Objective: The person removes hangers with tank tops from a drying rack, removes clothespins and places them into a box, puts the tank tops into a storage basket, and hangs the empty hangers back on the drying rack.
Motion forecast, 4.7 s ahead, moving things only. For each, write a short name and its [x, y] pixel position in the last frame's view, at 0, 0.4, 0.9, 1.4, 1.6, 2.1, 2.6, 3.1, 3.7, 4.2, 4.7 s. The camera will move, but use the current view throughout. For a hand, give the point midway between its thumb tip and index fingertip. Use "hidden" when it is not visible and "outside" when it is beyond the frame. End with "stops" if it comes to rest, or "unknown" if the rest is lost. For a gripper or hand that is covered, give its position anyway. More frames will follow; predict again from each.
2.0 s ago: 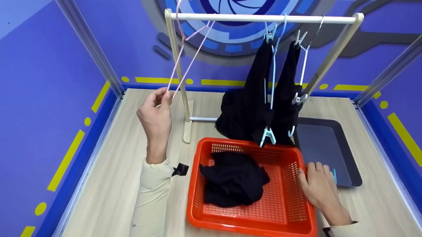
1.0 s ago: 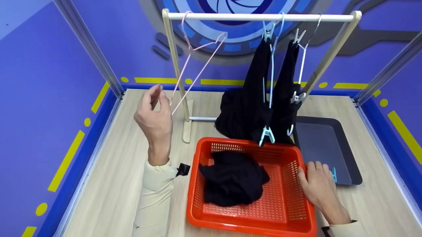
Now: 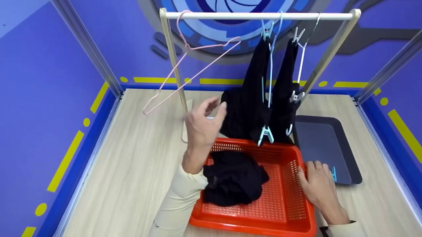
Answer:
light blue hanger: [270, 74] [270, 74] [270, 74] [271, 74] [266, 73] [261, 73] [261, 71] [258, 70] [248, 68] [233, 70] [230, 67]
black tank top: [249, 104] [249, 104] [249, 104] [251, 99] [250, 98] [254, 104] [254, 105] [251, 103] [246, 98] [236, 98] [233, 98]
mint green clothespin: [266, 30] [266, 30] [266, 30] [266, 30] [267, 30] [283, 34] [282, 34] [280, 34] [271, 31] [259, 35] [257, 31]
mint green clothespin: [266, 134] [266, 134] [266, 134] [268, 135] [259, 136] hidden hidden hidden hidden [202, 126] [198, 123]
left hand: [225, 104] [245, 111] [265, 118] [269, 120] [261, 120] [243, 115] [243, 113] [241, 108] [229, 107] [209, 116] [204, 114]

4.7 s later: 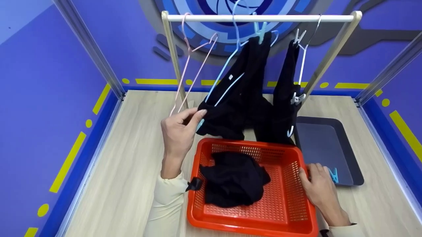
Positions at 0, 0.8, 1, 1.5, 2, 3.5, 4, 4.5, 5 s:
light blue hanger: [233, 68] [234, 105] [233, 114] [223, 126] [220, 138] [216, 152] [223, 153] [242, 159] [252, 151]
black tank top: [236, 99] [235, 119] [238, 121] [232, 124] [229, 128] [222, 130] [223, 132] [227, 137] [230, 135]
mint green clothespin: [260, 32] [271, 72] [269, 84] [256, 100] [252, 116] [251, 134] [260, 136] [281, 148] [292, 141]
mint green clothespin: [200, 124] [181, 151] [177, 158] [167, 168] [162, 178] hidden hidden hidden hidden
left hand: [207, 114] [190, 143] [187, 151] [178, 162] [173, 171] [162, 181] [165, 180] [182, 175] [197, 166]
right hand: [303, 171] [303, 171] [303, 171] [303, 170] [303, 171] [300, 165] [298, 161] stops

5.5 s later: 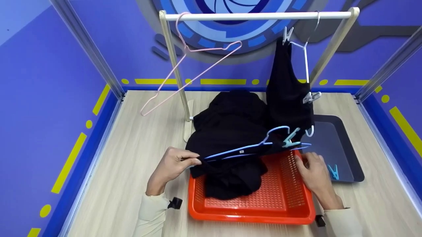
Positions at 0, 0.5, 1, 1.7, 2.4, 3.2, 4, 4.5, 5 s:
mint green clothespin: [291, 139] [288, 136] [288, 139] [287, 139] [288, 147] [291, 149] [293, 148] [297, 148] [302, 148]
right hand: [299, 159] [299, 159] [306, 151] [297, 147] [291, 153] [294, 156] [296, 155] [300, 154] [304, 155]

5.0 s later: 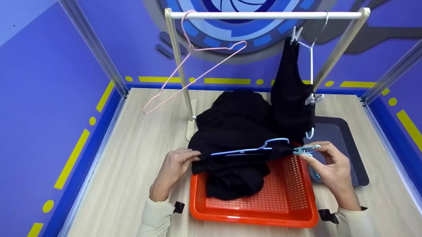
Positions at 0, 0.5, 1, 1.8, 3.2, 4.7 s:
mint green clothespin: [306, 150] [314, 146] [325, 138] [326, 137] [317, 146] [312, 146]
right hand: [308, 157] [315, 152] [325, 144] [325, 140] [320, 151] [318, 153]

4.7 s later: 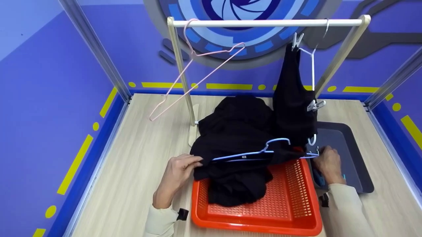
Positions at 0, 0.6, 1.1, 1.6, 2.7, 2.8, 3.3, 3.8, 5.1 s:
left hand: [204, 163] [204, 163] [204, 164] [205, 164] [207, 163] [207, 163] [204, 161] [191, 164] [201, 161]
right hand: [321, 158] [324, 150] [312, 157] [304, 158] [257, 169] [256, 167] [258, 164] unknown

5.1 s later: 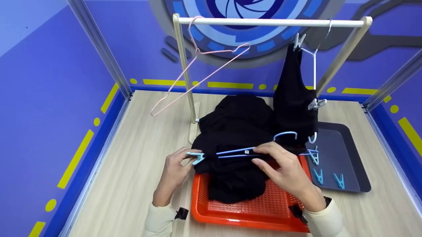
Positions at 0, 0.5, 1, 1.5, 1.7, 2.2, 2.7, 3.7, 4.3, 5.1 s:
mint green clothespin: [196, 157] [196, 159] [197, 159] [196, 160] [195, 160] [197, 160] [197, 160] [215, 157] [225, 160] [245, 157]
right hand: [255, 159] [226, 163] [200, 161] [196, 162] [196, 162] [198, 163] [199, 163] [215, 162] [225, 164] [245, 163]

